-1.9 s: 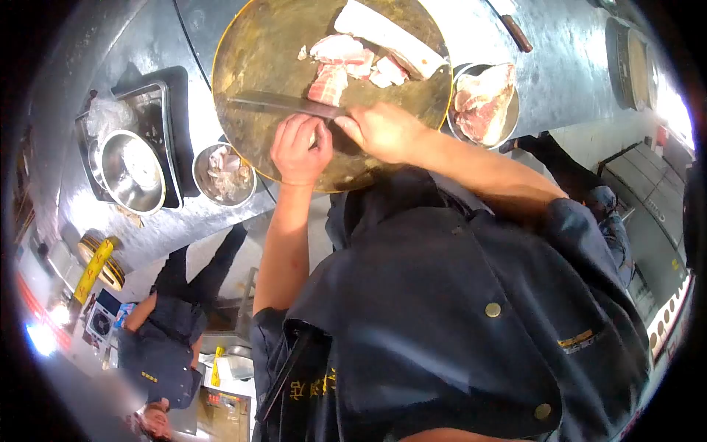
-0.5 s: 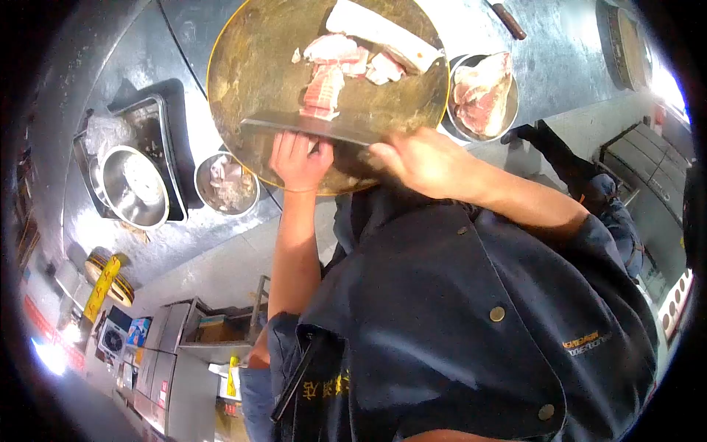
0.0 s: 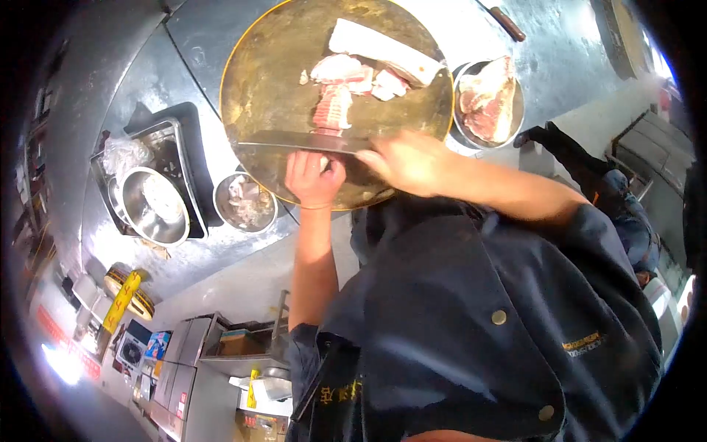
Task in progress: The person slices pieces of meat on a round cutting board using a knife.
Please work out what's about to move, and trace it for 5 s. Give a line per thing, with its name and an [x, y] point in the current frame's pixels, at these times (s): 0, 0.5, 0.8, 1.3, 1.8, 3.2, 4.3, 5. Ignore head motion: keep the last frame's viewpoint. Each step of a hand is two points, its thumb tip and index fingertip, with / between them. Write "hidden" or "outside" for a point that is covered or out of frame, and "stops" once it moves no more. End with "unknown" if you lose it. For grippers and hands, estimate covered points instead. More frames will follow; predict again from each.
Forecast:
steel cleaver: [309, 141] [299, 137] [318, 144] [330, 151] [322, 154] [315, 148] [320, 155] [290, 144]
left hand: [326, 147]/[323, 142] [327, 150]/[323, 146] [329, 152]/[324, 147] [327, 150]/[321, 143] [328, 147]/[324, 139] [325, 151]/[321, 149] [323, 152]/[321, 156] [319, 155]/[316, 156]
right hand: [363, 155]/[386, 158] [349, 149]/[371, 149] [369, 159]/[390, 162] [383, 170]/[405, 172] [375, 173]/[397, 175] [359, 164]/[386, 168] [366, 173]/[391, 177] [333, 159]/[353, 155]

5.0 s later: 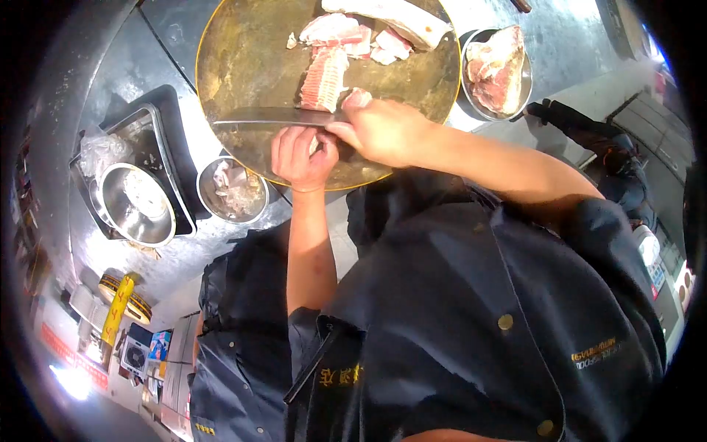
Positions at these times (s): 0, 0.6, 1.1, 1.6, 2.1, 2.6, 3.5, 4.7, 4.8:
steel cleaver: [282, 116] [297, 123] [318, 135] [275, 123] [276, 122] [266, 125] [462, 72] [474, 88] [467, 91]
pork chunk with white fat: [315, 143] [312, 144] [309, 148] [309, 147] [310, 148] [309, 140] [259, 142] stops
bunch of thin pork slices: [324, 80] [324, 80] [324, 80] [324, 80] [324, 80] [324, 80] [334, 72] [360, 95] [360, 95]
left hand: [316, 127]/[313, 129] [317, 125]/[313, 127] [319, 123]/[313, 126] [312, 129]/[306, 136] [309, 133]/[307, 133] [327, 141]/[298, 128] [350, 92]/[310, 65] [338, 118]/[320, 103] [323, 118]/[312, 108]
right hand: [335, 130]/[356, 125] [347, 130]/[369, 126] [381, 156]/[409, 159] [329, 131]/[353, 123] [339, 145]/[359, 138] [327, 134]/[342, 132] [513, 108]/[508, 118] [514, 126]/[510, 128] [506, 132]/[504, 135]

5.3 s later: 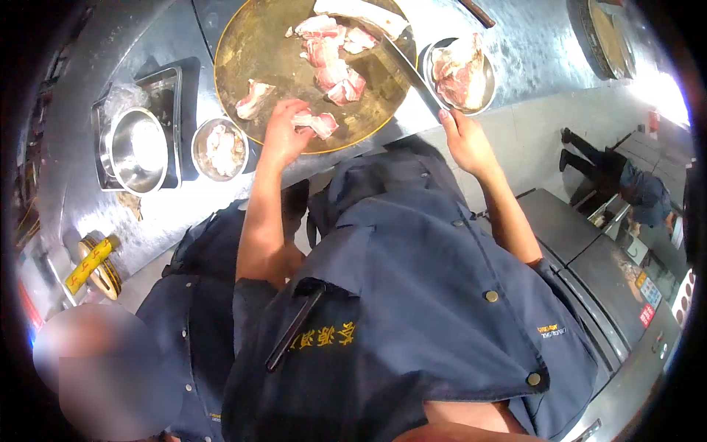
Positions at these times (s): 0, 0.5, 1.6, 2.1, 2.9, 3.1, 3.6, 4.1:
steel cleaver: [413, 75] [420, 66] [355, 87] [370, 77] [376, 74] [380, 70] [390, 66] [357, 86]
bunch of thin pork slices: [336, 76] [343, 80] [319, 93] [324, 86] [320, 78] [324, 74] [290, 70] [288, 67]
left hand: [309, 125]/[306, 108] [329, 82]/[336, 54] [303, 107]/[301, 92] [310, 99]/[307, 90] [343, 98]/[343, 77] [321, 82]/[322, 73] [292, 101]/[276, 91] [294, 90]/[286, 83]
right hand: [442, 112]/[446, 124] [452, 102]/[455, 113] [397, 106]/[404, 116] [409, 102]/[421, 112] [413, 96]/[423, 110] [419, 94]/[427, 107] [431, 99]/[434, 112] [398, 101]/[408, 112]

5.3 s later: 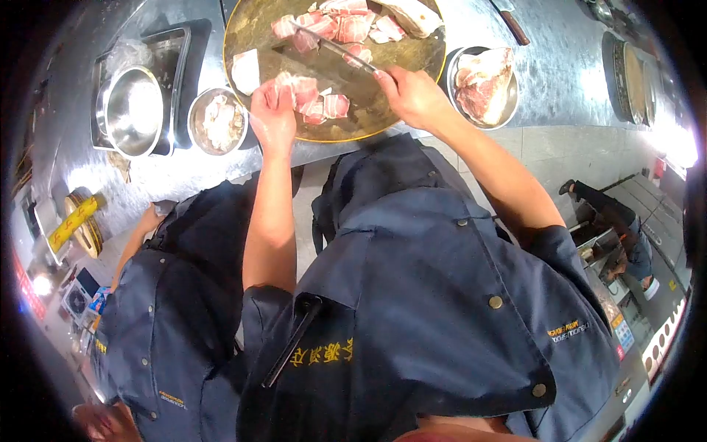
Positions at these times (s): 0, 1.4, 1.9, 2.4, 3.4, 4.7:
steel cleaver: [336, 49] [348, 91] [385, 112] [361, 69] [344, 90] [307, 88]
bunch of thin pork slices: [296, 92] [309, 97] [324, 63] [357, 36] [352, 31] [352, 31]
small streaky pork slice: hidden hidden hidden [280, 43] [286, 109] [302, 95]
left hand: [285, 89]/[278, 81] [286, 92]/[276, 91] [323, 15]/outside [272, 41]/[270, 43] [286, 115]/[274, 112] [305, 102]/[292, 91]
right hand: [377, 76]/[388, 88] [390, 110]/[399, 125] [427, 133]/[435, 139] [416, 93]/[422, 106] [388, 107]/[399, 118] [347, 99]/[368, 106]

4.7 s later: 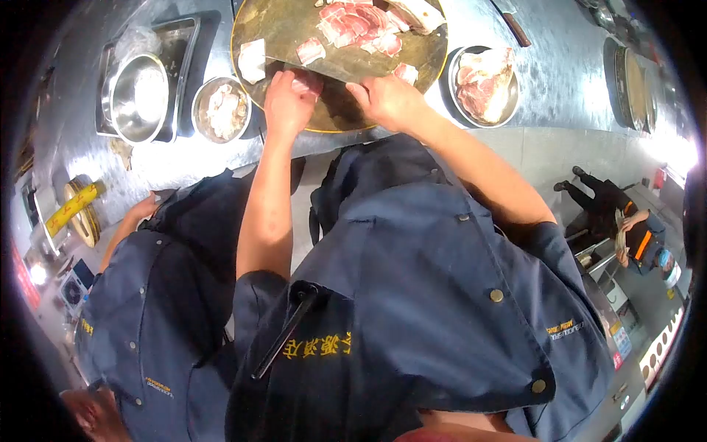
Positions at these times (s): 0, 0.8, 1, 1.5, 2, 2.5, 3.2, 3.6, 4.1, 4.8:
steel cleaver: [312, 75] [329, 84] [341, 71] [367, 77] [364, 76] [347, 113] [374, 79] [381, 81] [390, 71] [383, 87]
small streaky pork slice: [306, 85] [301, 95] [300, 96] [314, 88] [316, 91] [306, 118] [320, 99] [324, 95] [351, 78] [342, 114]
left hand: [308, 91]/[297, 80] [310, 97]/[301, 92] [307, 105]/[303, 98] [303, 107]/[313, 97] [306, 116]/[305, 109] [307, 118]/[294, 115] [317, 106]/[310, 100] [322, 100]/[310, 89] [339, 91]/[341, 84] [337, 128]/[342, 120]
right hand: [350, 87]/[370, 97] [370, 100]/[385, 117] [377, 88]/[393, 106] [408, 106]/[418, 112] [401, 102]/[410, 110] [396, 133]/[407, 132] [413, 110]/[422, 114] [421, 112]/[428, 117] [428, 111]/[436, 103] [432, 122]/[435, 115]

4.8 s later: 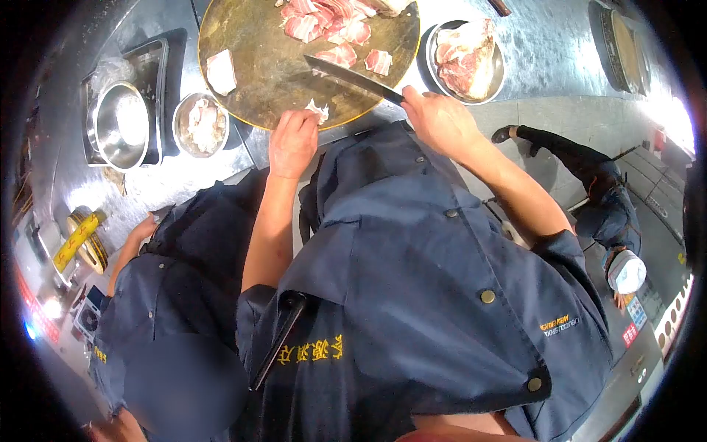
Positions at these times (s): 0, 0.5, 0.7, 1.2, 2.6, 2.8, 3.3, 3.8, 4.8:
steel cleaver: [353, 78] [391, 76] [406, 74] [406, 67] [391, 58] [393, 65] [342, 74] [341, 73] [370, 104]
left hand: [314, 126]/[318, 117] [307, 35]/[299, 21] [302, 29]/[292, 22] [312, 49]/[305, 42] [305, 59]/[305, 37] [311, 60]/[313, 41] [292, 96]/[295, 90] [299, 75]/[292, 60] [312, 53]/[304, 41]
right hand: [410, 107]/[412, 100] [434, 113]/[442, 108] [446, 115]/[455, 111] [443, 107]/[452, 104] [424, 99]/[436, 98] [425, 105]/[437, 103] [386, 102]/[393, 94] [384, 101]/[390, 89] [422, 128]/[429, 121]

